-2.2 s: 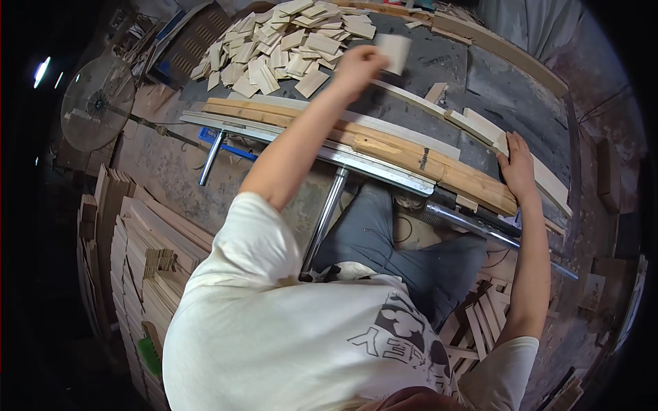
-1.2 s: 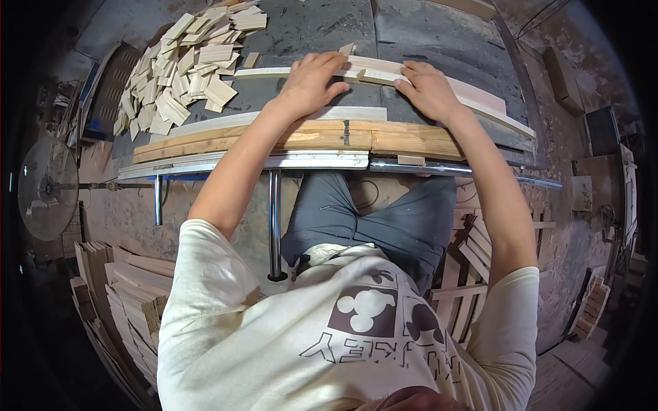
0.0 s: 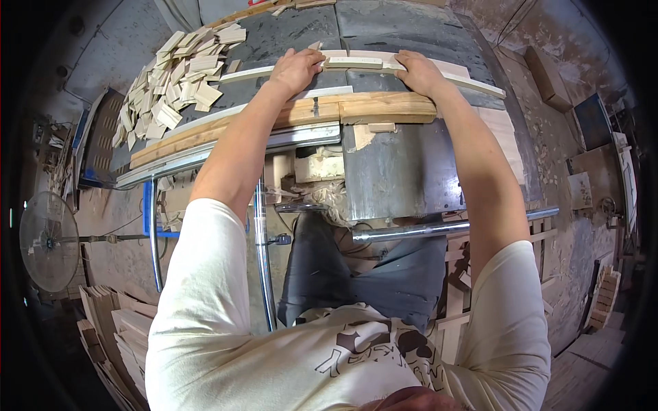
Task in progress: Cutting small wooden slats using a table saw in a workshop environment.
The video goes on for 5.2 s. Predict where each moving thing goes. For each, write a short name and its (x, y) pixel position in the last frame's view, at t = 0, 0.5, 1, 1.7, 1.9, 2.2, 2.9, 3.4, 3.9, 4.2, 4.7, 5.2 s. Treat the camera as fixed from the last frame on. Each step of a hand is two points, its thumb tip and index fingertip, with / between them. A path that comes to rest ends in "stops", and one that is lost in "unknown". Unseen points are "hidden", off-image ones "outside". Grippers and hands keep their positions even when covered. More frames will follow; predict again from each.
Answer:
sliding saw table with wooden fence: (316, 108) (326, 136) (321, 143) (321, 143) (321, 143) (321, 140) (323, 118) (318, 119) (325, 147) (321, 146) stops
pale wooden strip: (391, 59) (409, 80) (429, 89) (400, 76) (393, 76) (392, 76) (391, 63) (387, 63) (411, 84) (412, 83) (391, 63) (370, 71)
small cut wooden slat: hidden hidden hidden hidden hidden hidden hidden (337, 58) (340, 73) (218, 63) (182, 105) hidden
left hand: (318, 66)/(323, 57) (328, 76)/(332, 72) (257, 70)/(257, 68) (282, 97)/(278, 78) (309, 94)/(307, 68) (320, 88)/(327, 75) (320, 74)/(326, 65) (320, 73)/(325, 64) (335, 78)/(335, 71) (225, 76)/(224, 74) (231, 104)/(226, 87) (324, 92)/(326, 69)
right hand: (397, 72)/(397, 55) (416, 93)/(415, 73) (423, 100)/(422, 76) (397, 73)/(395, 71) (383, 83)/(386, 78) (383, 92)/(385, 75) (410, 80)/(409, 62) (409, 80)/(408, 61) (425, 102)/(419, 77) (427, 102)/(422, 77) (399, 64)/(396, 62) (375, 86)/(380, 73)

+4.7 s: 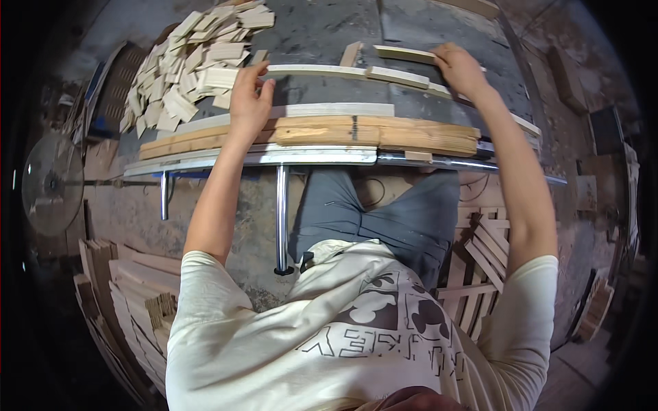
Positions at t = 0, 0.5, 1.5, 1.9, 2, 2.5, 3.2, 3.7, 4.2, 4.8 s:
sliding saw table with wooden fence: (355, 128) (355, 127) (344, 108) (349, 86) (348, 90) (363, 130) (353, 126) (353, 126) (351, 125) (347, 107)
pale wooden strip: (427, 58) (407, 66) (415, 60) (419, 42) (417, 46) (432, 74) (423, 64) (390, 63) (400, 61) (397, 56)
small cut wooden slat: hidden hidden (373, 51) (378, 32) (376, 36) (377, 50) (224, 58) stops
left hand: (271, 81)/(267, 63) (362, 78)/(366, 57) (354, 63)/(360, 51) (360, 43)/(363, 35) (359, 44)/(362, 37) (368, 55)/(365, 46) (247, 71)/(242, 57) (361, 74)/(364, 54) (359, 69)/(364, 57) (356, 62)/(362, 51)
right hand: (434, 61)/(431, 57) (410, 80)/(415, 67) (436, 80)/(434, 63) (436, 62)/(436, 47) (435, 67)/(436, 51) (447, 93)/(452, 74) (446, 69)/(442, 61) (404, 74)/(412, 66) (433, 87)/(433, 69) (427, 79)/(426, 63)

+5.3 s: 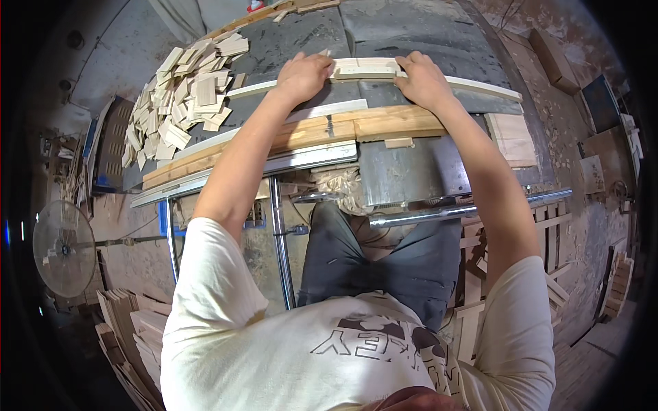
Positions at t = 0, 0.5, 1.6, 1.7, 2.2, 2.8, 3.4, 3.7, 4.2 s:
sliding saw table with wooden fence: (330, 126) (344, 137) (334, 135) (334, 135) (333, 135) (328, 128) (327, 114) (321, 111) (339, 138)
pale wooden strip: (366, 63) (387, 62) (356, 67) (351, 66) (345, 67) (350, 66) (341, 59) (339, 53) (277, 71)
small cut wooden slat: (344, 63) (300, 55) hidden hidden hidden hidden hidden hidden hidden
small wood offcut: hidden hidden hidden hidden hidden hidden (378, 52) (378, 52) (394, 62)
left hand: (329, 71)/(331, 64) (291, 62)/(288, 59) (309, 74)/(307, 62) (314, 73)/(311, 58) (334, 84)/(337, 67) (332, 80)/(334, 64) (330, 74)/(331, 60) (328, 56)/(330, 47) (269, 73)/(265, 75)
right hand: (399, 80)/(399, 61) (401, 85)/(408, 61) (367, 72)/(369, 68) (358, 77)/(363, 67) (348, 85)/(353, 65) (408, 92)/(414, 97) (404, 88)/(407, 90) (404, 81)/(409, 85) (409, 89)/(406, 76)

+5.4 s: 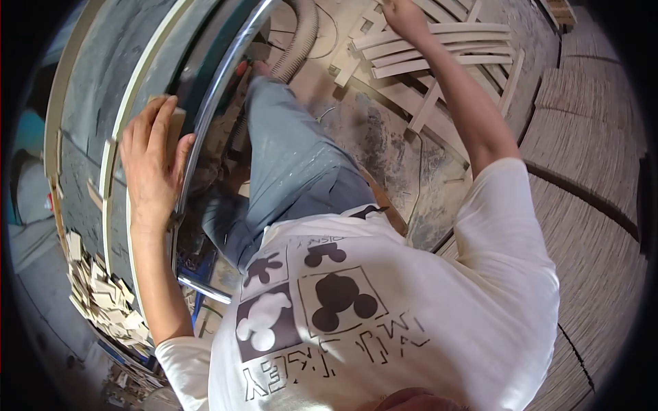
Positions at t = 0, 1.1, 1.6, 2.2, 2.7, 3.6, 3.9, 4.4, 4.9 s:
sliding saw table with wooden fence: (170, 139) (95, 142) (117, 197) (147, 220) (147, 220) (170, 230) (170, 231) (163, 229) (130, 217)
long pale wooden strip: (442, 65) (421, 54) (411, 47) (451, 128) (254, 312) (82, 168) (73, 183) (97, 144) hidden
left hand: (179, 140)/(166, 105) (162, 137)/(159, 116) (173, 116)/(169, 87) (267, 160)/(274, 159) (205, 251)/(207, 231) (150, 265)/(145, 261) (149, 265)/(146, 261) (149, 260)/(148, 257) (118, 246)/(121, 242)
right hand: (371, 6)/(370, 1) (374, 80)/(370, 81) (331, 96)/(322, 94) (308, 176)/(313, 155) (248, 212)/(231, 199) (117, 139)/(111, 132) (130, 142)/(112, 138) (134, 139)/(113, 132) unknown

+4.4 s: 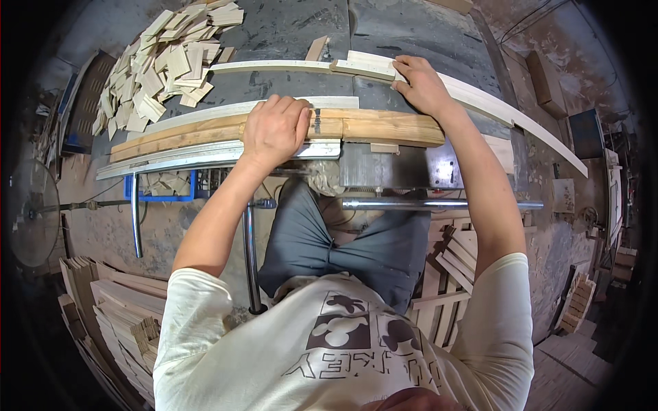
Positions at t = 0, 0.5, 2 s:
sliding saw table with wooden fence: (317, 121) (318, 82) (313, 144)
long pale wooden strip: (483, 100) hidden (499, 105)
left hand: (306, 111)/(305, 109) (308, 72)/(304, 74) outside

